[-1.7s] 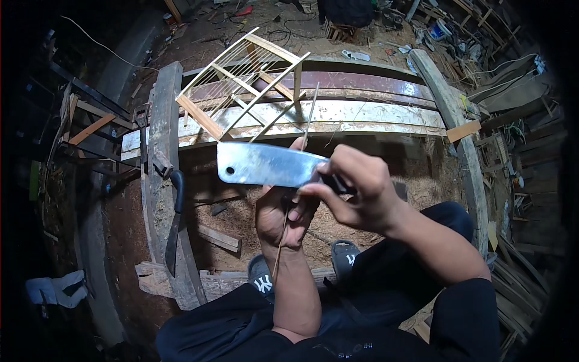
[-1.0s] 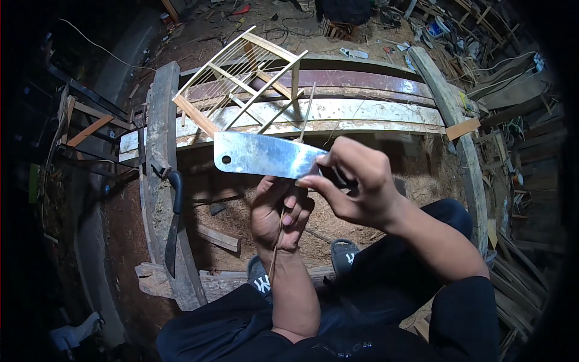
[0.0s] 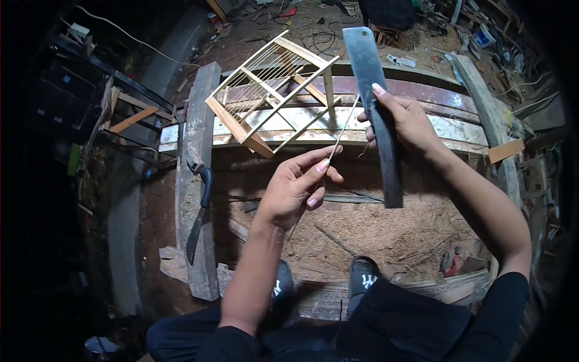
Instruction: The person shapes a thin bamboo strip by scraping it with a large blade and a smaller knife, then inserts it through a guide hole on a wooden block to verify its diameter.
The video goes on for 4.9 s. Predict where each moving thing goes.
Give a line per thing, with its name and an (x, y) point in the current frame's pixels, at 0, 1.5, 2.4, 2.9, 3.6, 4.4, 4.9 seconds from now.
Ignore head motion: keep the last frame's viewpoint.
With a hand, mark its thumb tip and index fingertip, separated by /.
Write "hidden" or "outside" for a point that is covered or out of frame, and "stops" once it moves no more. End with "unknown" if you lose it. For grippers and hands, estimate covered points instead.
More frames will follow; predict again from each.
large steel cleaver with dark handle: (372, 89) (289, 223) (283, 232) (292, 217) (303, 203) (293, 226) (293, 222)
thin bamboo strip: (327, 163) (290, 240) (291, 250) (295, 237) stops
left hand: (325, 163)/(336, 149) (285, 240)/(294, 230) (292, 242)/(298, 220) (290, 239)/(299, 240) (293, 244)/(302, 242) (291, 236)/(305, 238) (290, 235)/(294, 234)
right hand: (374, 86)/(365, 113) (305, 255)/(313, 227) (300, 254)/(306, 229) (308, 243)/(318, 217) (310, 245)/(317, 220) stops

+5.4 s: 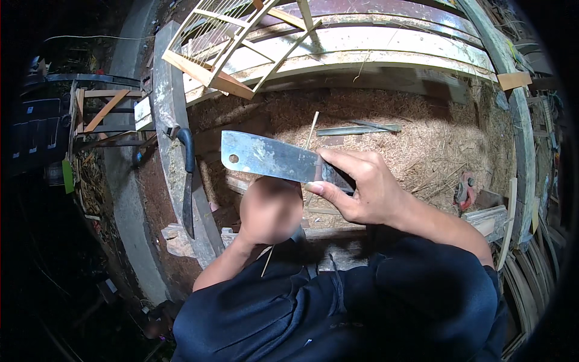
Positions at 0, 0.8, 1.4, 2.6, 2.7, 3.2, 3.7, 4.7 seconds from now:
large steel cleaver with dark handle: (284, 161) (289, 151) (284, 166) (286, 166) (291, 153) (295, 146) (291, 155) (296, 144)
left hand: (291, 184)/(302, 182) (296, 190)/(301, 181) (287, 185)/(296, 181) (294, 187)/(299, 180) (294, 186)/(306, 179) (294, 181)/(305, 177) (297, 182)/(309, 173) (293, 180)/(305, 177)
right hand: (313, 191)/(320, 156) (316, 184)/(324, 149) (310, 190)/(320, 155) (314, 189)/(324, 152) (315, 184)/(324, 151) (317, 174)/(330, 140) (315, 180)/(326, 152) (316, 176)/(328, 149)

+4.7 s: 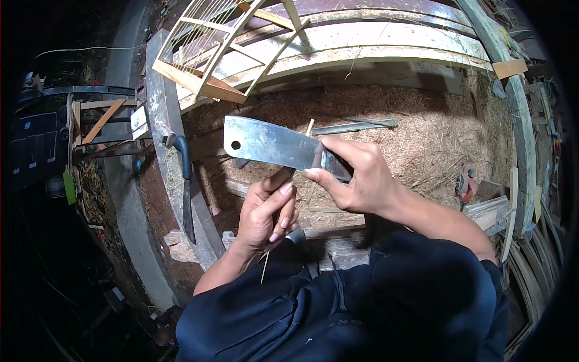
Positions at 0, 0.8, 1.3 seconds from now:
left hand: (285, 184)/(298, 180) (286, 182)/(301, 165) (291, 181)/(300, 178)

